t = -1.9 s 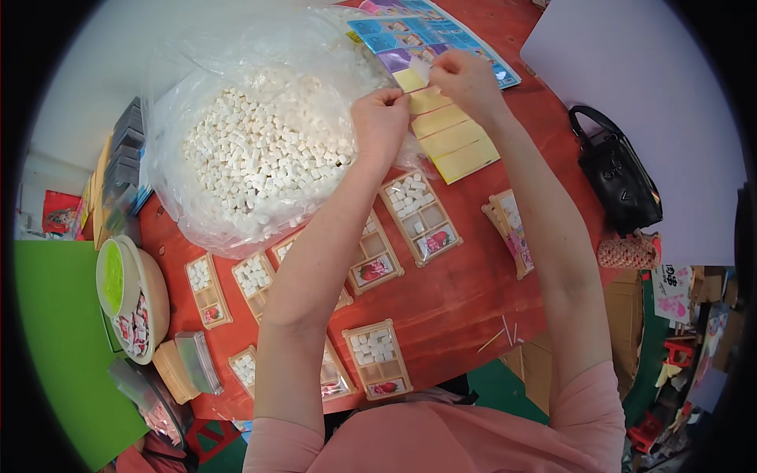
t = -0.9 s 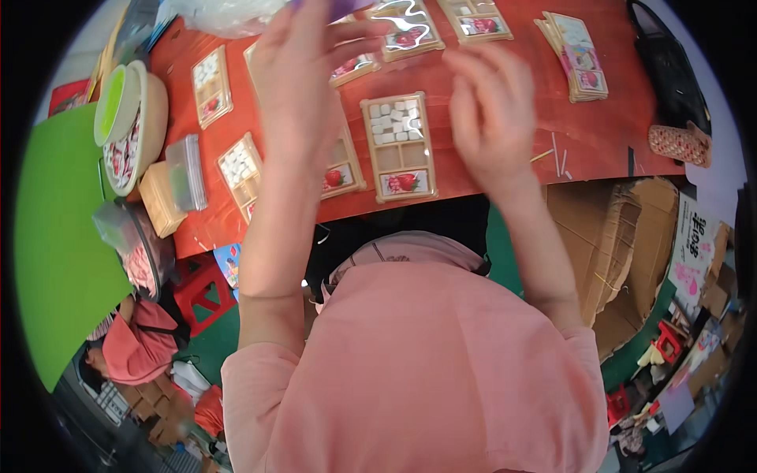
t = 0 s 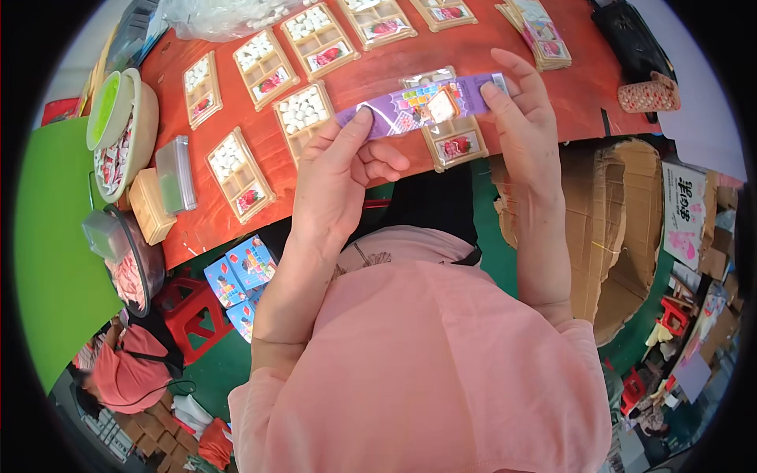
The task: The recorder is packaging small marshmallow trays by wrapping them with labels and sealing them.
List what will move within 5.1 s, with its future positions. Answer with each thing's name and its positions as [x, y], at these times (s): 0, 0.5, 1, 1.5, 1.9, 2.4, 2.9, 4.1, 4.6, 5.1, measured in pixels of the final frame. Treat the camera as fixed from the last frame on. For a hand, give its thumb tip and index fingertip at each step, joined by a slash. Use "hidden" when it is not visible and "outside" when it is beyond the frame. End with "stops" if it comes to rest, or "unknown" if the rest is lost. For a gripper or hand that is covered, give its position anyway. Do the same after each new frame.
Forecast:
purple label strip: [423, 104] [443, 121] [440, 139] [457, 162] [449, 175] [481, 225] [444, 238] hidden hidden [538, 26]
marshmallow tray: [445, 118] [445, 118] [452, 135] [466, 168] [445, 183] [442, 247] [448, 252] [532, 15] [537, 27] [537, 27]
left hand: [360, 112]/[381, 115] [404, 129]/[395, 120] [412, 148]/[397, 142] [431, 165]/[426, 163] [438, 177]/[443, 168] [421, 240]/[435, 224] [429, 250]/[452, 231] [428, 128]/[431, 102] [439, 12]/[436, 7] outside
right hand: [491, 84]/[490, 57] [487, 104]/[494, 84] [480, 130]/[483, 118] [480, 168]/[488, 149] [463, 188]/[480, 158] [496, 222]/[493, 216] [467, 239]/[461, 223] [521, 22]/[541, 10] outside outside

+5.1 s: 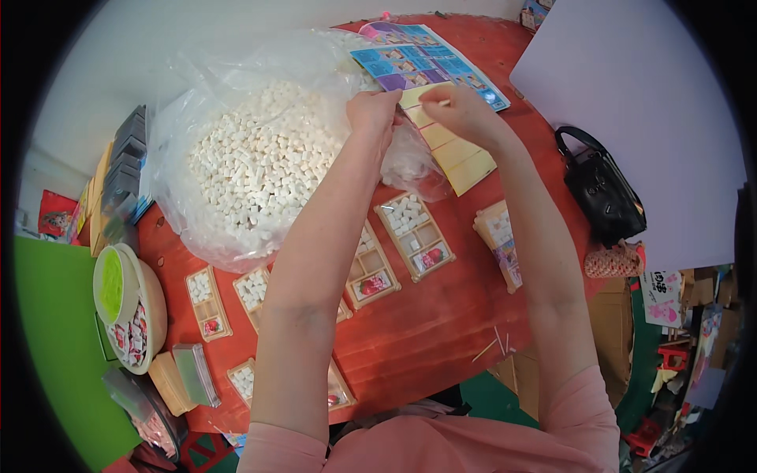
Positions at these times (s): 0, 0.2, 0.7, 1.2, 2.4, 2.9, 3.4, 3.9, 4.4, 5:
yellow-backed label sheet: [433, 118] [435, 123] [433, 123] [431, 121] [467, 141] stops
purple label strip: [409, 80] [400, 78] [420, 67] [415, 66] [659, 244] [610, 383] [455, 384] [445, 380] [443, 340] [430, 338]
marshmallow tray: [414, 234] [414, 234] [414, 234] [414, 234] [433, 237] [456, 344] [438, 351] stops
left hand: [399, 92]/[396, 93] [401, 93]/[399, 88] [399, 96]/[386, 83] [396, 96]/[376, 86] [458, 243]/[420, 198] [479, 372]/[460, 324] [392, 392]/[425, 386] [385, 377]/[420, 376] [413, 344]/[409, 342] [405, 341]/[398, 335]
right hand: [425, 109]/[423, 104] [410, 85]/[411, 85] [400, 93]/[404, 93] [400, 92]/[402, 88] [678, 305]/[673, 298] [603, 419]/[614, 417] [505, 381]/[542, 367] [488, 364]/[498, 327] [478, 324]/[484, 313] [472, 322]/[463, 317]

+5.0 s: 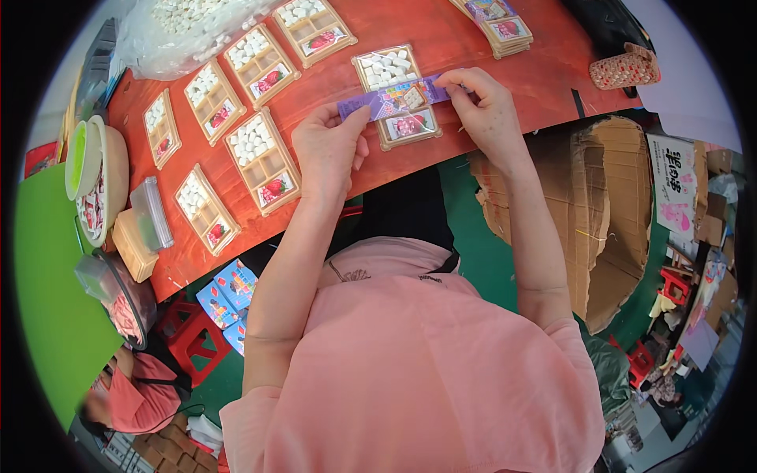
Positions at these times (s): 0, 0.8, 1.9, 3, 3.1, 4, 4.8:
purple label strip: [397, 98] [419, 159] [454, 249] [421, 135] [428, 102] outside outside
marshmallow tray: [396, 96] [419, 160] [404, 278] [420, 113] [423, 81] outside outside
marshmallow tray: [313, 27] [313, 27] [313, 27] [313, 27] [313, 27] [313, 27] [328, 39]
left hand: [368, 109]/[361, 109] [387, 162]/[384, 154] [379, 257]/[395, 246] [410, 149]/[407, 133] [421, 135]/[414, 113] [377, 157]/[376, 137] [371, 52]/[337, 22]
right hand: [453, 89]/[440, 81] [444, 170]/[454, 147] [476, 237]/[468, 235] [391, 151]/[453, 76] [398, 108]/[456, 47] outside outside

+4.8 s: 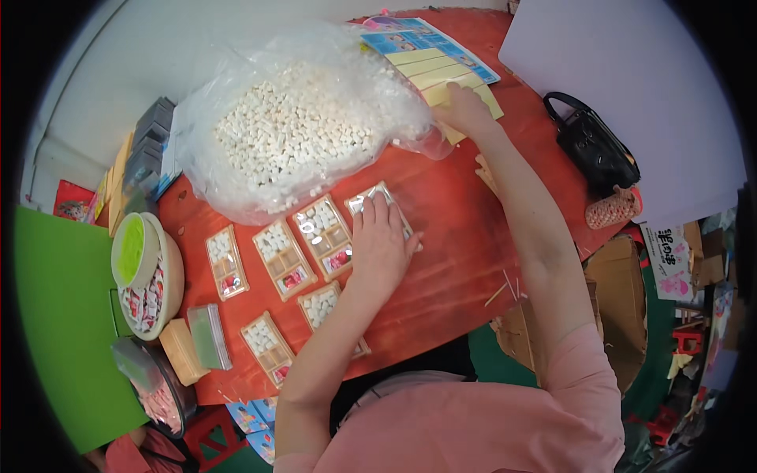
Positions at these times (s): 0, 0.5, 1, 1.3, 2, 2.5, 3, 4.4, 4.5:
yellow-backed label sheet: [433, 73] [429, 71] [419, 81] [411, 89] [388, 105] [442, 124] stops
blue label strip: [405, 47] [405, 47] [405, 36] [383, 41] [424, 43] [527, 82] [373, 238] [400, 287] [402, 284]
left hand: [417, 233]/[390, 201] [385, 60]/[389, 67] [390, 57]/[390, 57] [367, 68]/[369, 67] [332, 86]/[335, 87] [371, 98]/[368, 105] [342, 267]/[366, 274] [358, 301]/[361, 290] [362, 300]/[364, 288]
right hand: [432, 109]/[450, 91] [430, 98]/[432, 92] [406, 54]/[406, 49] [378, 67]/[379, 62] [450, 35]/[451, 38] [547, 113]/[557, 107] [427, 236]/[427, 227] [478, 263]/[466, 243] [477, 267]/[468, 244]

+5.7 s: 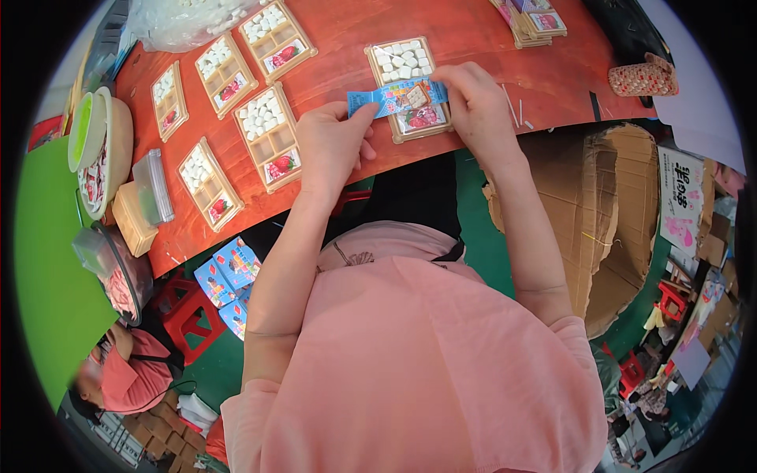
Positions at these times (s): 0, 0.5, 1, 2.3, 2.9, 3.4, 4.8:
blue label strip: [399, 97] [427, 137] [443, 152] [428, 165] [408, 162] [396, 170] [377, 230]
marshmallow tray: [408, 90] [440, 135] [453, 158] [408, 166] [392, 157] [368, 166] [359, 267]
left hand: [375, 105]/[371, 121] [393, 135]/[379, 150] [403, 140]/[419, 151] [407, 153]/[412, 139] [330, 156]/[342, 151] [375, 177]/[381, 162] [368, 254]/[373, 231]
right hand: [449, 86]/[441, 72] [455, 146]/[461, 127] [473, 159]/[485, 131] [443, 164]/[454, 117] [434, 157]/[447, 114] [425, 171]/[444, 117] [427, 220]/[417, 215]

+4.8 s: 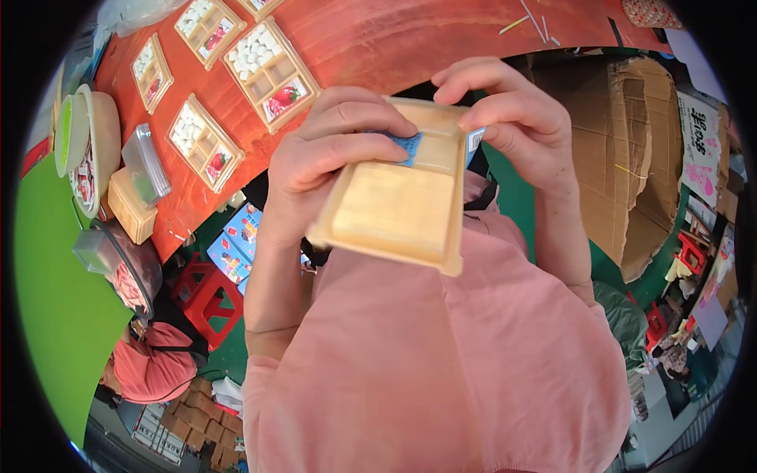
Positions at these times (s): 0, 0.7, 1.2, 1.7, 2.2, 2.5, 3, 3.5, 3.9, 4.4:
blue label strip: [409, 148] [424, 160] [425, 158] [426, 164] [424, 163] [416, 155] [408, 129] [428, 80] [427, 68] [449, 86]
marshmallow tray: [400, 180] [429, 190] [419, 186] [415, 194] [421, 189] [419, 178] [441, 156] [429, 62] [428, 44] [494, 88]
left hand: [400, 181]/[405, 149] [424, 194]/[433, 161] [418, 187]/[426, 157] [414, 195]/[425, 165] [420, 184]/[430, 152] [413, 179]/[417, 144] [404, 146]/[391, 109] [403, 88]/[391, 65] [388, 66]/[391, 44] [409, 106]/[425, 87]
right hand: [470, 131]/[458, 125] [472, 158]/[464, 156] [471, 154]/[451, 150] [462, 169]/[452, 165] [443, 169]/[443, 159] [441, 158]/[437, 144] [443, 161]/[426, 117] [447, 54]/[436, 40] [444, 48]/[437, 26] [500, 88]/[477, 55]

